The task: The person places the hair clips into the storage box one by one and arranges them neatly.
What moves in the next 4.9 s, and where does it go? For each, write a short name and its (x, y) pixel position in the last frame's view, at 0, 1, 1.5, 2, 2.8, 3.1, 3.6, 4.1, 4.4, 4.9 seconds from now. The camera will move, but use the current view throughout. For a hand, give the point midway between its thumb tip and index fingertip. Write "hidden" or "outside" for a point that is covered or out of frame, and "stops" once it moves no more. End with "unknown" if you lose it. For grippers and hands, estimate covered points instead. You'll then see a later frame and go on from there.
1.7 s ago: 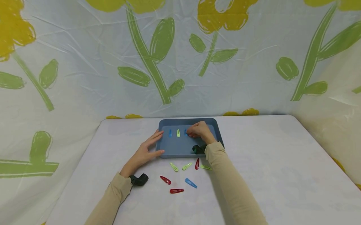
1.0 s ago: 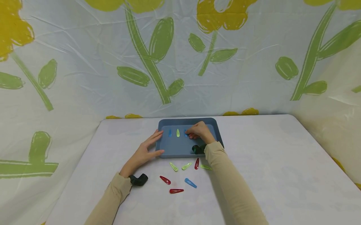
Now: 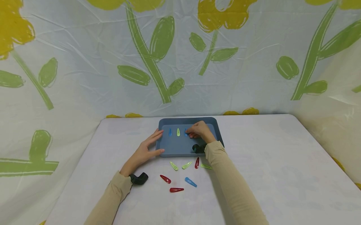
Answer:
blue hair clip: (191, 182) (191, 182) (191, 182) (191, 182) (189, 181) (188, 183) (189, 187) (189, 178) (187, 166) (189, 149)
right hand: (187, 134) (190, 130) (190, 134) (188, 155) (190, 183) (192, 185) (194, 186) (189, 176) (188, 168) (189, 151)

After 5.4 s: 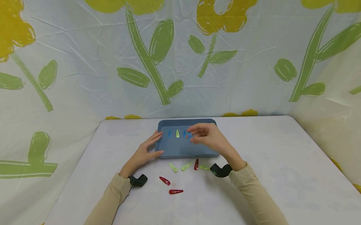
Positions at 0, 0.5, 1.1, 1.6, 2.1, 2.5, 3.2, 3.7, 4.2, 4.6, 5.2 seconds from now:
blue hair clip: (190, 136) (191, 126) (194, 121) (194, 127) (193, 131) stops
right hand: (190, 137) (191, 125) (194, 119) (194, 124) (194, 129) (194, 132) stops

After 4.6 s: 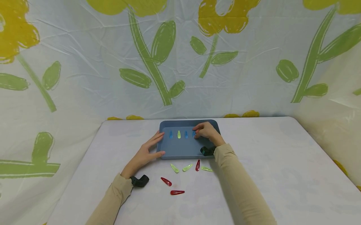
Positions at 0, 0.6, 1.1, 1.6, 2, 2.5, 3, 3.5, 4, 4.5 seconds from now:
right hand: (195, 134) (195, 133) (198, 131) (199, 134) (204, 143) (209, 163) (209, 169) (210, 171) (210, 170) (211, 168)

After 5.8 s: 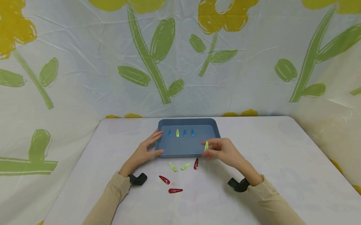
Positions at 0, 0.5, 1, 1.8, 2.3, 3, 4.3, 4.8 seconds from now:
lime green hair clip: (206, 146) (208, 129) (205, 121) (200, 128) (200, 132) stops
right hand: (204, 151) (207, 131) (205, 122) (201, 131) (203, 134) (203, 134) (204, 135) (203, 132)

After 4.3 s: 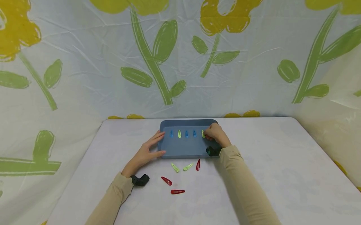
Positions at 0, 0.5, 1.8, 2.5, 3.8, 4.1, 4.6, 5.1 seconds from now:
right hand: (206, 136) (205, 133) (178, 165) (176, 191) (184, 201) (186, 202) (185, 198) (182, 194)

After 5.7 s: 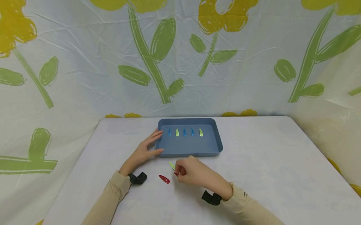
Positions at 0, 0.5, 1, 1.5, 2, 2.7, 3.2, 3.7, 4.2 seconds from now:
red hair clip: (178, 175) (179, 158) (178, 144) (174, 135) (171, 132) (171, 140) (171, 144) (171, 147) (171, 147)
right hand: (179, 177) (180, 161) (179, 144) (174, 134) (172, 130) (172, 139) (172, 143) (173, 145) (172, 146)

